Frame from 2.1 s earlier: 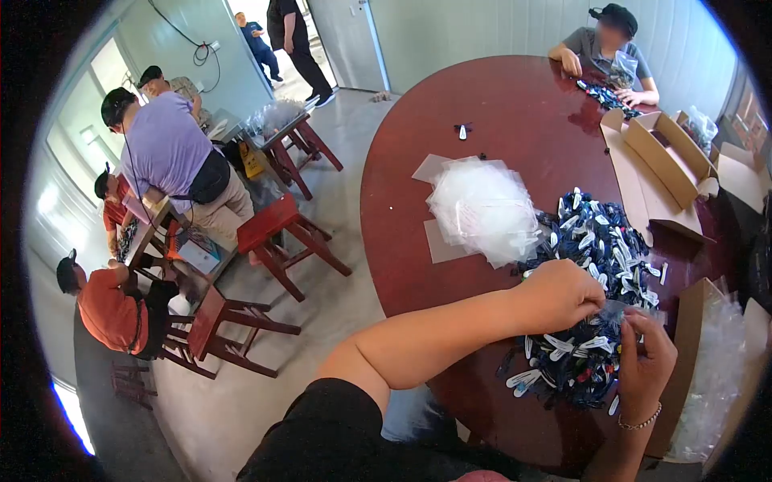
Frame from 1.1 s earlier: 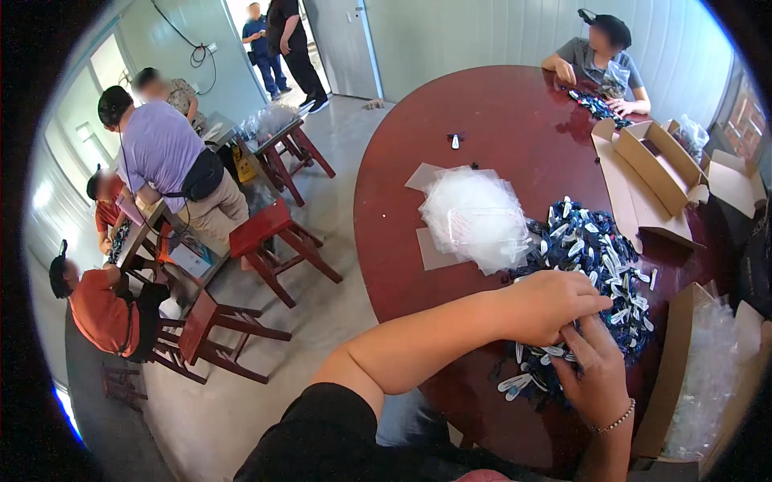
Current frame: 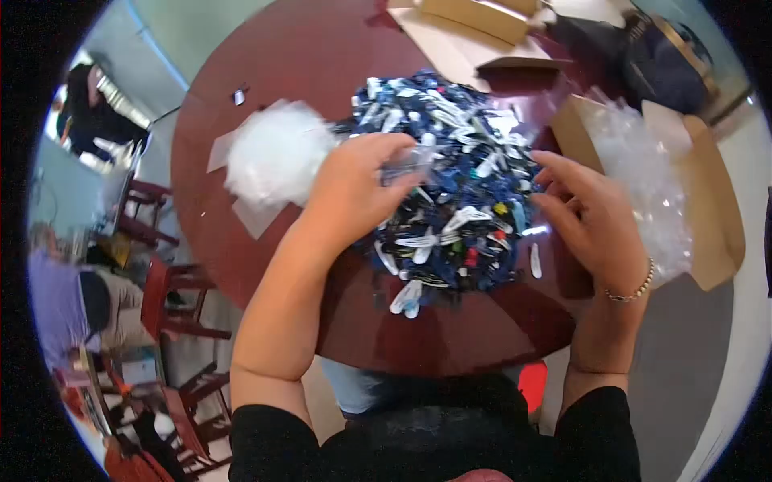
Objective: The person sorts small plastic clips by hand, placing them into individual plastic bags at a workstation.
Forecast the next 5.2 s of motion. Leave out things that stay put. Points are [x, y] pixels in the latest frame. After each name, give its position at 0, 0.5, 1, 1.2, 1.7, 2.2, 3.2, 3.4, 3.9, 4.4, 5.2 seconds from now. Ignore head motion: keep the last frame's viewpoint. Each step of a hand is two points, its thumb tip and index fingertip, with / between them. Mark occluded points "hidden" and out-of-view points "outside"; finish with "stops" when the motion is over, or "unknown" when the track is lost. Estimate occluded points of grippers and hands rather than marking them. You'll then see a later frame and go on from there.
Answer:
clear plastic zip bag: [408, 165] [418, 169] [395, 147] [380, 141] [390, 154] [392, 157] [393, 158] [388, 160] [393, 157] [393, 158] [403, 165]
clip with yellow flower: [499, 208] [499, 208] [499, 208] [499, 208] [499, 208] [499, 208] [499, 208] [499, 208] [499, 208] [529, 181] [504, 155]
clip with pink flower: [498, 236] [498, 236] hidden hidden hidden [504, 128] hidden hidden hidden hidden [515, 159]
left hand: [418, 178]/[411, 146] [418, 181]/[411, 150] [402, 159]/[392, 134] [391, 153]/[378, 134] [404, 164]/[392, 141] [403, 167]/[395, 143] [407, 166]/[397, 146] [405, 167]/[395, 146] [405, 165]/[395, 144] [408, 167]/[398, 146] [413, 177]/[407, 146]
right hand: [545, 202]/[537, 158] [463, 312]/[475, 240] [464, 183]/[464, 155] [461, 145]/[467, 126] [510, 110]/[496, 115] [515, 116]/[496, 120] [513, 126]/[506, 130] [513, 131]/[503, 129] [530, 144]/[524, 136] [525, 192]/[520, 172] [488, 175]/[490, 153]

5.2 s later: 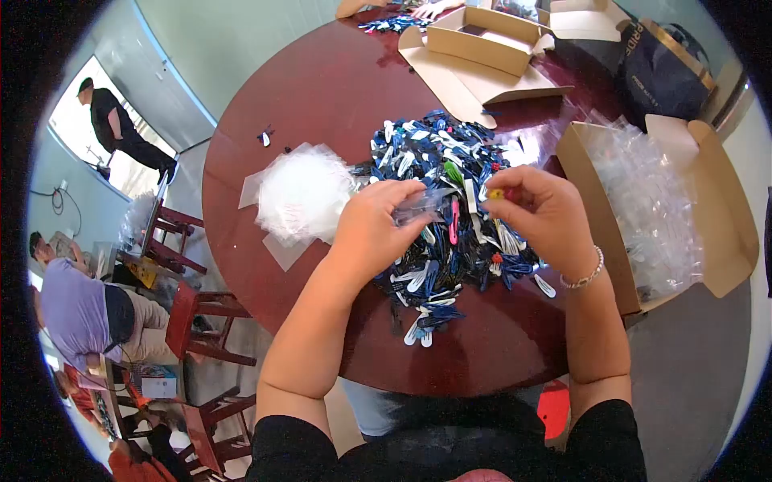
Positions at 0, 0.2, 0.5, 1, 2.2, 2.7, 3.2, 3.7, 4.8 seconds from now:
clear plastic zip bag: [416, 205] [423, 207] [406, 191] [396, 163] [411, 168] [380, 154] [386, 156] [406, 166] [361, 147]
clip with yellow flower: [496, 193] [457, 195] [418, 200] hidden [419, 208] [398, 190] [401, 195] [413, 209] [365, 192]
clip with pink flower: [511, 194] [474, 195] [422, 174] hidden [404, 213] [384, 198] [386, 201] [397, 214] [359, 202]
left hand: [426, 215]/[419, 187] [436, 226]/[428, 196] [433, 221]/[431, 189] [418, 194]/[427, 174] [412, 192]/[428, 174] [386, 171]/[403, 162] [391, 172]/[408, 166] [411, 187]/[425, 179] [372, 163]/[390, 156]
right hand: [489, 210]/[490, 191] [455, 209]/[455, 186] [423, 188]/[422, 164] [507, 163]/[506, 151] [484, 166]/[486, 155] [500, 218]/[495, 215] [498, 233]/[491, 223] [476, 191]/[467, 168] [414, 259]/[400, 250]

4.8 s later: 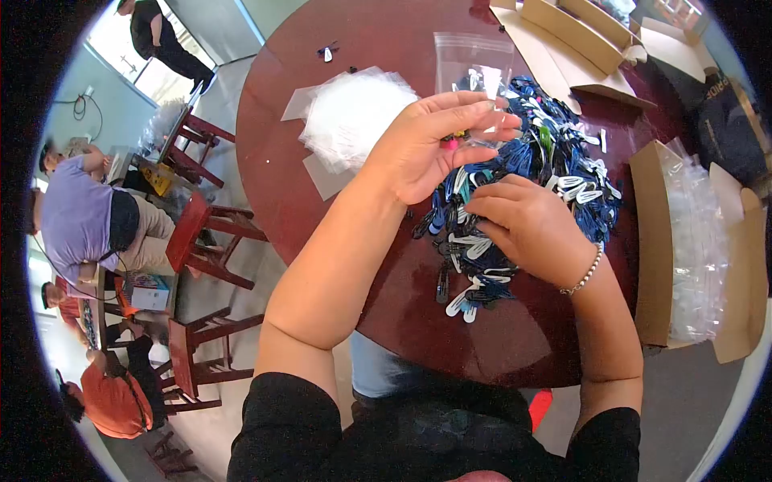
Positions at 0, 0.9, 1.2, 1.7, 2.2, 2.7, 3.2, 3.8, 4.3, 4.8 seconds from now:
clear plastic zip bag: [472, 82] [479, 89] [481, 95] [537, 150] [535, 157] [534, 166] [504, 120] [597, 140] [709, 238] [696, 311]
clip with yellow flower: [461, 134] hidden hidden hidden hidden hidden [484, 158] [572, 144] [699, 237] hidden
clip with pink flower: [450, 143] [451, 148] hidden hidden hidden hidden [477, 175] [561, 149] [694, 234] hidden
dark blue snap clips: hidden [472, 188] [515, 159] [558, 138] hidden hidden hidden [575, 165] [700, 256] hidden
left hand: [484, 104]/[499, 103] [485, 109]/[496, 112] [487, 113]/[495, 115] [527, 190]/[535, 176] [533, 198]/[543, 191] [536, 200]/[543, 195] [500, 118]/[529, 140] [526, 155]/[535, 161] [535, 175]/[541, 176] [528, 172]/[535, 173]
right hand: [487, 225]/[475, 211] [482, 205]/[474, 177] [528, 167]/[523, 148] [557, 155]/[565, 147] [550, 159]/[566, 154] [550, 159]/[568, 156] [564, 143]/[571, 138] [629, 126]/[618, 123] [733, 243]/[728, 240] [711, 316]/[716, 310]

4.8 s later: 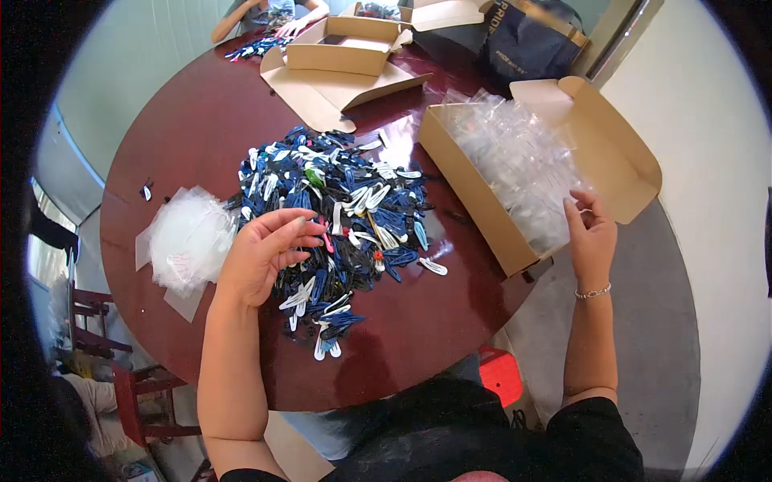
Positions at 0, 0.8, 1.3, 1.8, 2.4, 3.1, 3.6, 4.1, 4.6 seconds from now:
clear plastic zip bag: hidden hidden [217, 255] [265, 167] [272, 182] [284, 199] [301, 205] [291, 205] hidden
left hand: [295, 219]/[308, 213] [308, 277]/[289, 282] [305, 261]/[285, 271] [299, 212]/[277, 194] [259, 200]/[269, 204] [289, 221]/[280, 218] [282, 222]/[284, 211] [275, 222]/[278, 207] [299, 251]/[295, 197]
right hand: [568, 203]/[571, 195] [230, 281]/[208, 269] [243, 265]/[240, 250] [308, 147]/[295, 161] [308, 172]/[309, 133] [302, 218]/[296, 218] [305, 221]/[298, 214] [296, 222]/[282, 216] [300, 283]/[271, 252]

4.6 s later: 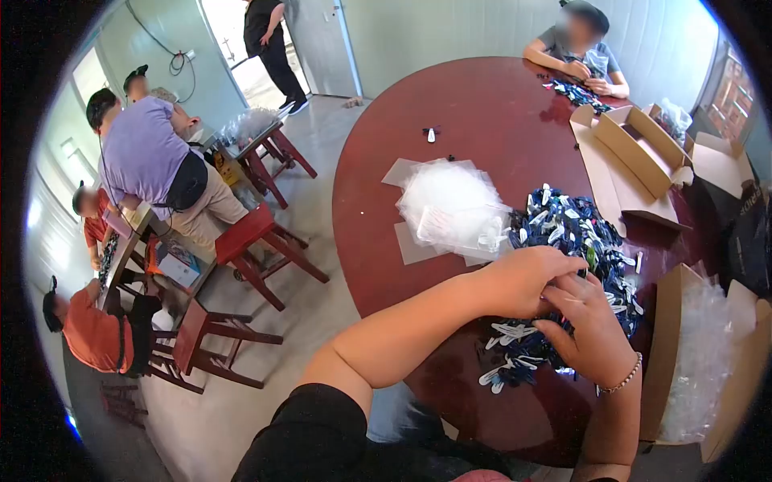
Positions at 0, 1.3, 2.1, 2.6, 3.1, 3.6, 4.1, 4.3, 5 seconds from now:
clear plastic zip bag: hidden [559, 264] [562, 271] [567, 285] [583, 289] [557, 214] [560, 218] [570, 237] [570, 236]
clip with red flower: hidden [591, 348] [593, 323] [615, 313] hidden hidden hidden hidden hidden
left hand: [553, 304]/[583, 267] [557, 284]/[559, 260] [560, 286]/[561, 265] [563, 297]/[566, 280] [573, 321]/[574, 304] [562, 246]/[559, 234] [559, 248]/[557, 235] [560, 270]/[565, 254] [566, 271]/[567, 261]
right hand: [544, 330]/[546, 293] [609, 313]/[615, 286] [583, 321]/[589, 314] [607, 322]/[616, 308] [607, 315]/[615, 305] [496, 328]/[481, 307] [509, 306]/[504, 300] [580, 273]/[581, 266] [540, 362]/[536, 349]

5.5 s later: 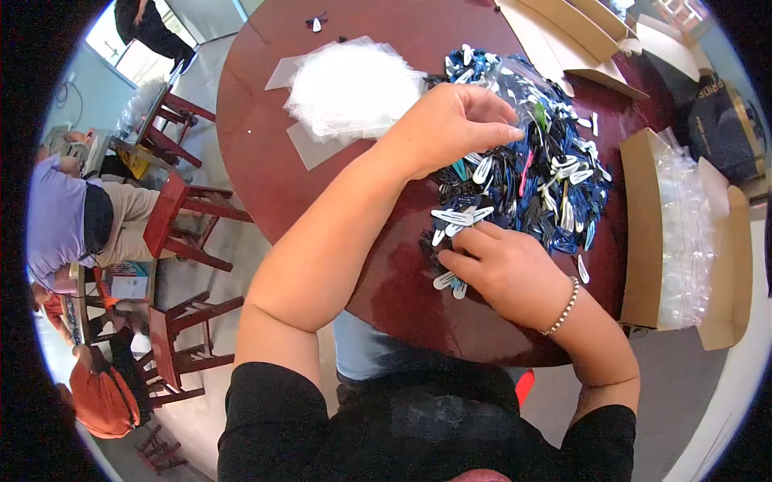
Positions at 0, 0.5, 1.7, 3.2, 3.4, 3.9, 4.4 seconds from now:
clear plastic zip bag: [519, 94] [529, 108] [502, 81] [532, 130] [528, 113] [507, 90] [533, 127]
left hand: [519, 137]/[515, 124] [526, 154]/[525, 140] [514, 124]/[510, 119] [526, 170]/[527, 155] [533, 155]/[527, 148] [518, 131]/[518, 126] [528, 177]/[534, 155]
right hand: [470, 276]/[452, 257] [562, 142]/[564, 119] [539, 167]/[540, 154] [569, 133]/[583, 95] [577, 128]/[581, 107] [564, 156]/[571, 148] [568, 147]/[569, 131]

